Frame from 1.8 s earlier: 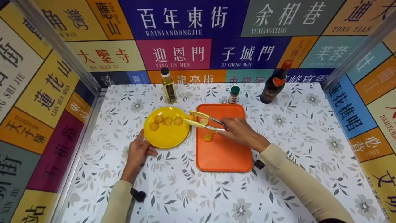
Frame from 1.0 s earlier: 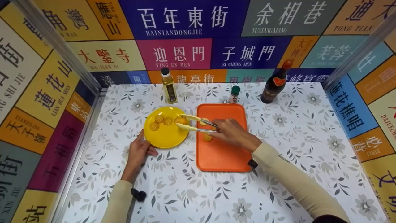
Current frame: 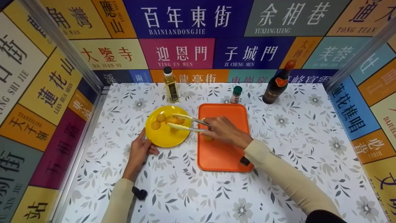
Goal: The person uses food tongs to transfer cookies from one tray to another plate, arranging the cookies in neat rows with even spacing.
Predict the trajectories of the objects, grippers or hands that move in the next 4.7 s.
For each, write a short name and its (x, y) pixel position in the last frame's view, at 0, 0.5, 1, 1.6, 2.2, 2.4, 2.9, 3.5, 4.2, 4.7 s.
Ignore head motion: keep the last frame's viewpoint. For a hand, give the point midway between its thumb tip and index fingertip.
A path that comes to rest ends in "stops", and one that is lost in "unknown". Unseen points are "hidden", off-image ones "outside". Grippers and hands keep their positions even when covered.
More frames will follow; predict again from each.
metal tongs with yellow tips: (194, 125) (191, 125) (186, 127) (184, 130) (184, 129) (184, 128) (184, 127) (184, 127) (185, 127) (193, 126)
round golden-brown cookie: (174, 121) (171, 122) (167, 125) stops
right hand: (206, 127) (202, 127) (198, 129) (195, 132) (193, 130) (193, 130) (194, 129) (194, 128) (195, 128) (205, 128)

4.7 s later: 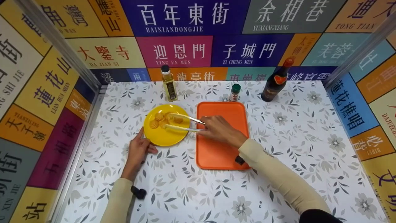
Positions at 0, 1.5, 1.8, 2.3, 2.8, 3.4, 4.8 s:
metal tongs with yellow tips: (191, 125) (215, 121) (218, 122) (223, 125) (230, 129) (235, 131) (236, 133)
right hand: (203, 127) (225, 124) (229, 124) (235, 128) (242, 132) (246, 135) (247, 137)

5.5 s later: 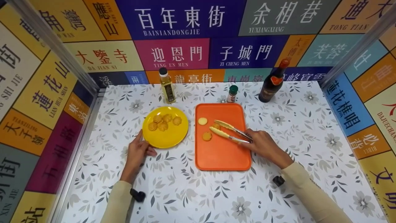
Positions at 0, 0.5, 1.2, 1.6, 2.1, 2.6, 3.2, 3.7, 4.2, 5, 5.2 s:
metal tongs with yellow tips: (235, 133) (235, 133) (233, 130) (231, 128) (227, 127) (221, 128) (214, 127) (209, 128) (205, 129) (196, 130) (195, 130)
round golden-brown cookie: (217, 126) (217, 126) (214, 122) (212, 121) (207, 121) (202, 120) (194, 120) (189, 121) (185, 123) (178, 125) (176, 126)
right hand: (246, 138) (247, 138) (245, 134) (242, 133) (239, 133) (233, 132) (225, 130) (220, 130) (216, 131) (208, 132) (207, 132)

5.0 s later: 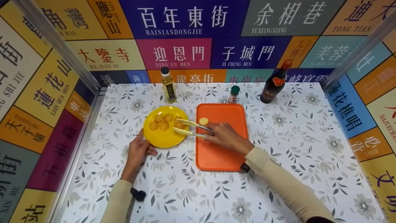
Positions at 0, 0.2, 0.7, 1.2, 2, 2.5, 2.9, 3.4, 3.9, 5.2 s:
metal tongs with yellow tips: (197, 130) (196, 130) (193, 130) (193, 128) (195, 126) (202, 125) (208, 123) (216, 123) (221, 125) (224, 126)
right hand: (209, 132) (208, 132) (206, 132) (205, 130) (207, 129) (214, 127) (219, 126) (226, 126) (233, 127) (234, 128)

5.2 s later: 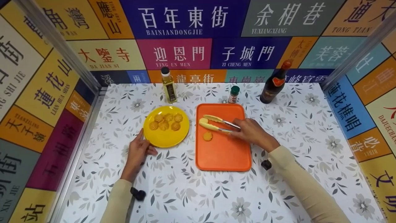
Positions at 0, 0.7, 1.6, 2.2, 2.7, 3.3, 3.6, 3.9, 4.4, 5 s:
metal tongs with yellow tips: (223, 126) (224, 126) (217, 123) (205, 125) (198, 126) (188, 129) (185, 131) (181, 132) (178, 133) (174, 134)
round pale yellow cookie: (204, 121) (204, 120) (195, 118) (184, 120) (177, 122) (167, 127) (163, 129) (160, 130) (157, 132) (154, 133)
right hand: (234, 128) (234, 128) (228, 125) (217, 126) (210, 127) (201, 130) (197, 132) (193, 133) (190, 134) (186, 135)

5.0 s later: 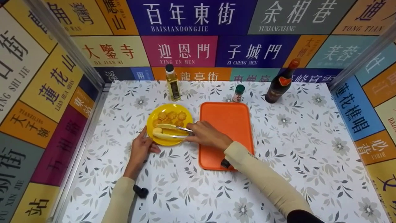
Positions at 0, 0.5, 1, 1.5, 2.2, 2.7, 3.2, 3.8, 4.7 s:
metal tongs with yellow tips: (178, 132) (177, 132) (178, 132) (187, 132) (198, 129) (206, 129) (216, 131) (221, 133) (227, 137)
right hand: (189, 134) (189, 134) (190, 134) (200, 133) (212, 132) (220, 133) (229, 134) (233, 135) (240, 141)

